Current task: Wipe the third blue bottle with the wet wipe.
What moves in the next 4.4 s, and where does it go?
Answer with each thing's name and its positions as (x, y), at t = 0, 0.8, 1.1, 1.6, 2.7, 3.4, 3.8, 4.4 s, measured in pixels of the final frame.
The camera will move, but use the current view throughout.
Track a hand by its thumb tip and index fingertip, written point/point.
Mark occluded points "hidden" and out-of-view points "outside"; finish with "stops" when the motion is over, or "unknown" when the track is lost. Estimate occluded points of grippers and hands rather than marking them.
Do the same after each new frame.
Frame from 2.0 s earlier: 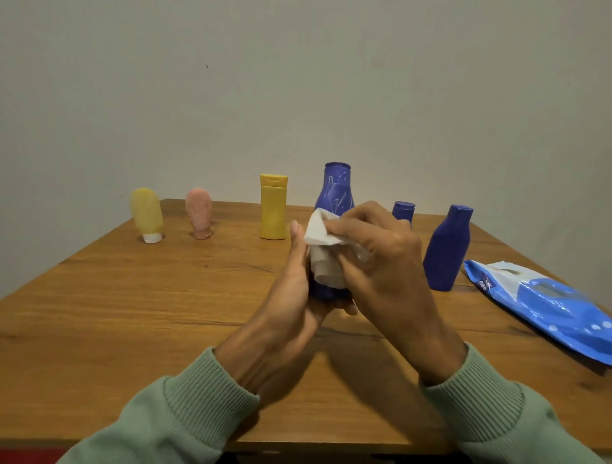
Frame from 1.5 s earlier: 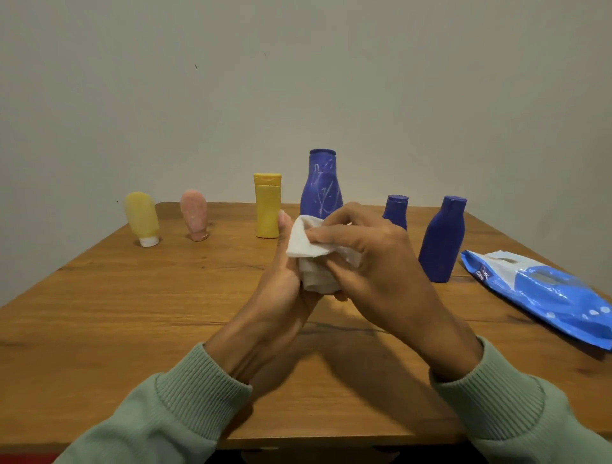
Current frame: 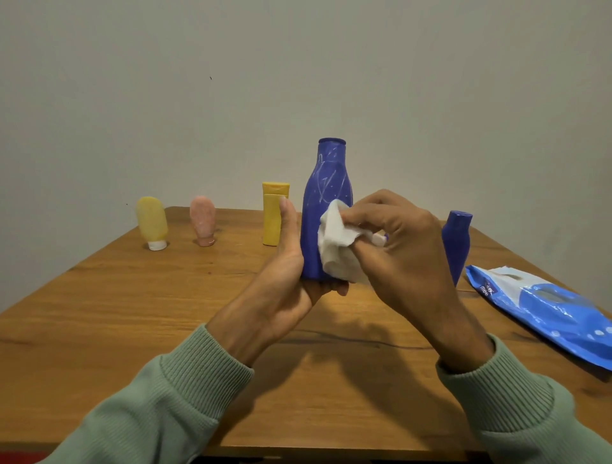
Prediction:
large blue plastic bottle: (326, 210) (350, 230) (355, 235) (360, 239) (355, 239) stops
white wet wipe: (340, 240) (344, 232) (344, 229) (344, 233) (378, 217) (383, 213) (390, 207) (392, 202)
left hand: (292, 201)/(348, 223) (330, 231)/(363, 254) (335, 232)/(368, 259) (339, 236)/(367, 262) (329, 225)/(374, 260) (330, 228)/(373, 263) (333, 226)/(375, 264) (332, 219)/(369, 252)
right hand: (338, 232)/(336, 208) (337, 236)/(336, 208) (344, 234)/(340, 211) (339, 237)/(335, 219) (375, 200)/(375, 176) (378, 193)/(374, 174) (387, 184)/(386, 165) (392, 185)/(383, 170)

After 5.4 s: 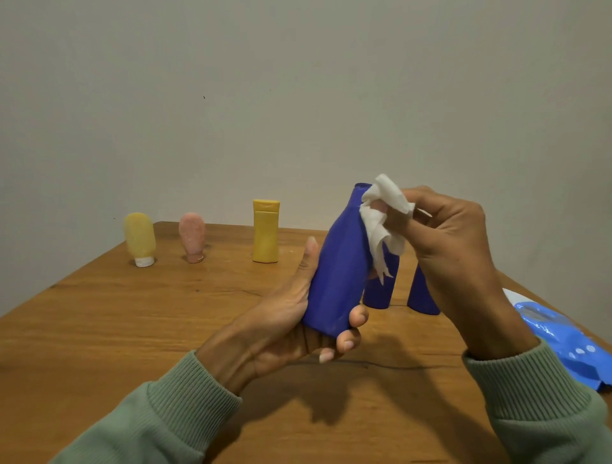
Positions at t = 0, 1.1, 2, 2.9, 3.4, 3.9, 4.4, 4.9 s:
large blue plastic bottle: (342, 261) (326, 249) (334, 256) (326, 248) (323, 246) (321, 245) (312, 242) (320, 243)
white wet wipe: (382, 222) (346, 255) (342, 248) (325, 276) (315, 276) (336, 259) (331, 289) (340, 268)
left hand: (320, 244)/(375, 286) (301, 235)/(360, 265) (305, 245)/(356, 273) (298, 238)/(355, 269) unknown
right hand: (380, 208)/(371, 195) (339, 245)/(335, 224) (338, 244)/(333, 220) (322, 271)/(312, 246) (309, 274)/(299, 250) (331, 255)/(324, 232) (321, 280)/(310, 262) (336, 254)/(328, 236)

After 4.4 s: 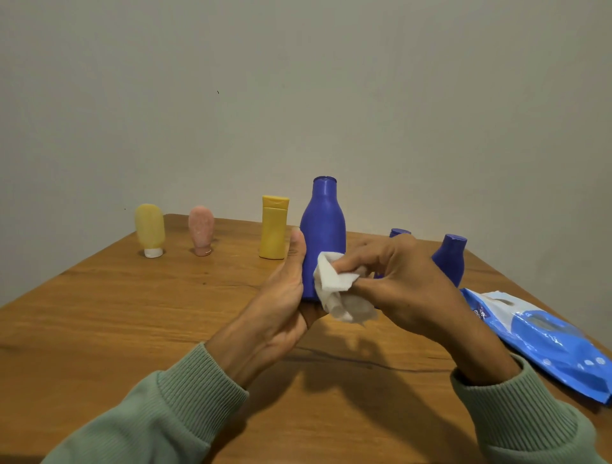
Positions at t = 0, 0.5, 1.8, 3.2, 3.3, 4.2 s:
large blue plastic bottle: (323, 240) (331, 241) (345, 257) (350, 256) (341, 248) (321, 241)
white wet wipe: (340, 287) (351, 266) (342, 275) (353, 256) (337, 272) (330, 296)
left hand: (301, 233)/(337, 253) (311, 237)/(344, 247) (320, 243)/(361, 262) (324, 249)/(360, 269) (314, 244)/(346, 257) (295, 229)/(334, 247)
right hand: (332, 277)/(321, 260) (347, 253)/(339, 235) (334, 265)/(326, 243) (346, 246)/(344, 224) (328, 264)/(323, 241) (322, 286)/(307, 269)

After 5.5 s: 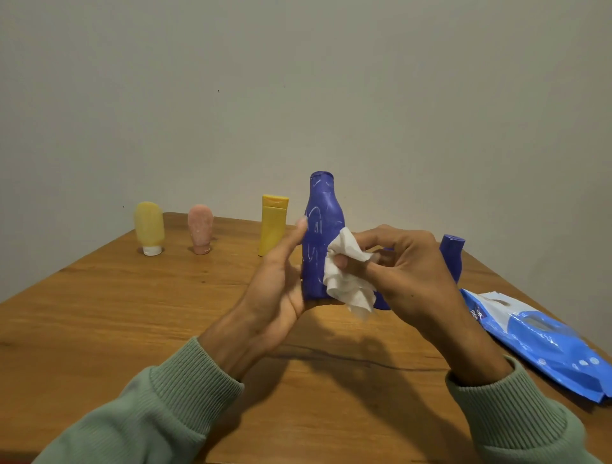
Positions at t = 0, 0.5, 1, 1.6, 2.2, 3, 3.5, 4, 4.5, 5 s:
large blue plastic bottle: (323, 236) (328, 229) (325, 228) (330, 231) (318, 231) (335, 241) (350, 256) (331, 240) (325, 239) (317, 236)
white wet wipe: (349, 271) (362, 265) (359, 265) (345, 272) (352, 279) (336, 269) (347, 263) (348, 273) (351, 272) (345, 289)
left hand: (310, 225)/(332, 229) (271, 208)/(338, 229) (277, 207)/(343, 224) (292, 217)/(347, 227) (288, 216)/(339, 227) (312, 231)/(362, 247) (328, 244)/(369, 242) (301, 226)/(348, 234) (296, 224)/(341, 232) (321, 239)/(346, 241)
right hand: (336, 255)/(337, 239) (349, 246)/(354, 235) (346, 248)/(355, 236) (335, 261)/(332, 238) (338, 269)/(336, 260) (328, 265)/(328, 242) (335, 255)/(337, 234) (338, 254)/(336, 236) (339, 257)/(340, 243) (329, 274)/(325, 265)

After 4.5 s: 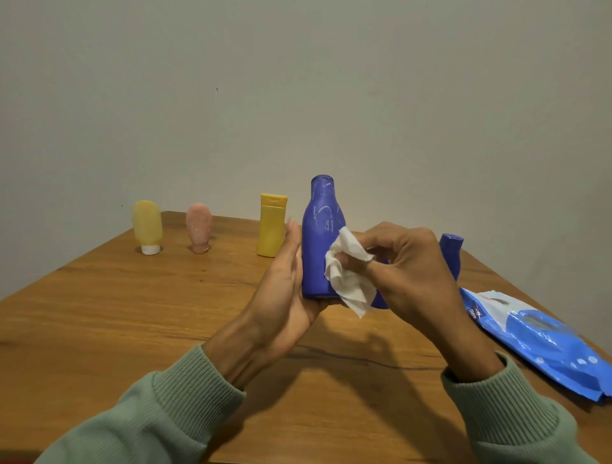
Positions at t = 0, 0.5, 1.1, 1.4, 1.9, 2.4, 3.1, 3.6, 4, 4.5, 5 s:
large blue plastic bottle: (323, 237) (315, 234) (328, 233) (330, 235) (339, 235) (332, 233) (335, 238) (344, 244) (346, 245) (349, 248) (353, 254)
white wet wipe: (349, 271) (343, 288) (354, 258) (341, 281) (339, 284) (335, 264) (361, 249) (380, 233) (374, 239) (358, 248) (359, 242)
left hand: (294, 222)/(339, 231) (319, 238)/(345, 240) (330, 243)/(347, 231) (326, 238)/(357, 241) (327, 241)/(361, 241) (311, 230)/(348, 236) (327, 231)/(356, 241) (343, 241)/(363, 255) (352, 257)/(361, 246) (357, 267)/(360, 237) (361, 277)/(362, 253)
right hand: (337, 255)/(338, 242) (327, 273)/(323, 264) (345, 235)/(348, 224) (328, 263)/(326, 245) (327, 267)/(326, 244) (315, 262)/(318, 245) (353, 230)/(357, 218) (377, 219)/(375, 203) (372, 222)/(372, 211) (350, 240)/(353, 220) (352, 234)/(353, 213)

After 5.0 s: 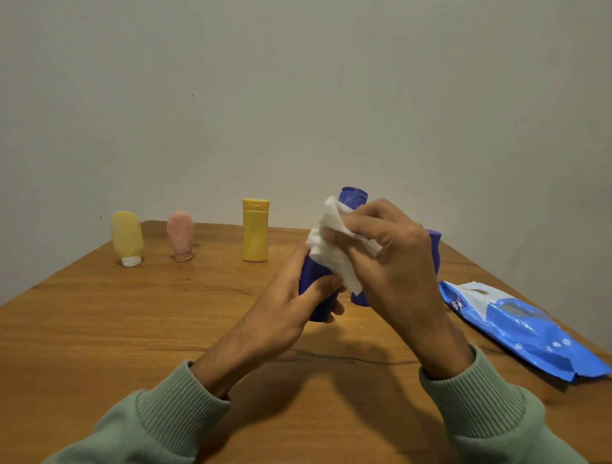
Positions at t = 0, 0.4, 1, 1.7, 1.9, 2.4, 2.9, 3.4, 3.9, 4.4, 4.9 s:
large blue plastic bottle: (332, 255) (334, 257) (327, 246) (334, 266) (332, 266) (332, 269) (334, 268) (332, 263) (334, 266) (332, 263) (326, 259)
white wet wipe: (336, 242) (345, 235) (332, 247) (371, 227) (364, 230) (356, 232) (354, 236) (355, 228) (369, 222) (376, 229) (359, 240)
left hand: (340, 276)/(341, 253) (340, 280)/(339, 255) (333, 267)/(333, 240) (343, 283)/(353, 256) (346, 288)/(350, 251) (348, 293)/(343, 251) (344, 293)/(343, 260) (348, 283)/(342, 244) (346, 286)/(351, 247) (343, 282)/(353, 251) (343, 281)/(336, 240)
right hand: (329, 235)/(329, 214) (343, 232)/(341, 215) (330, 247)/(325, 224) (365, 209)/(365, 197) (360, 215)/(363, 200) (360, 212)/(362, 197) (353, 224)/(359, 208) (361, 207)/(364, 191) (364, 208)/(365, 196) (371, 221)/(363, 206) (354, 221)/(357, 211)

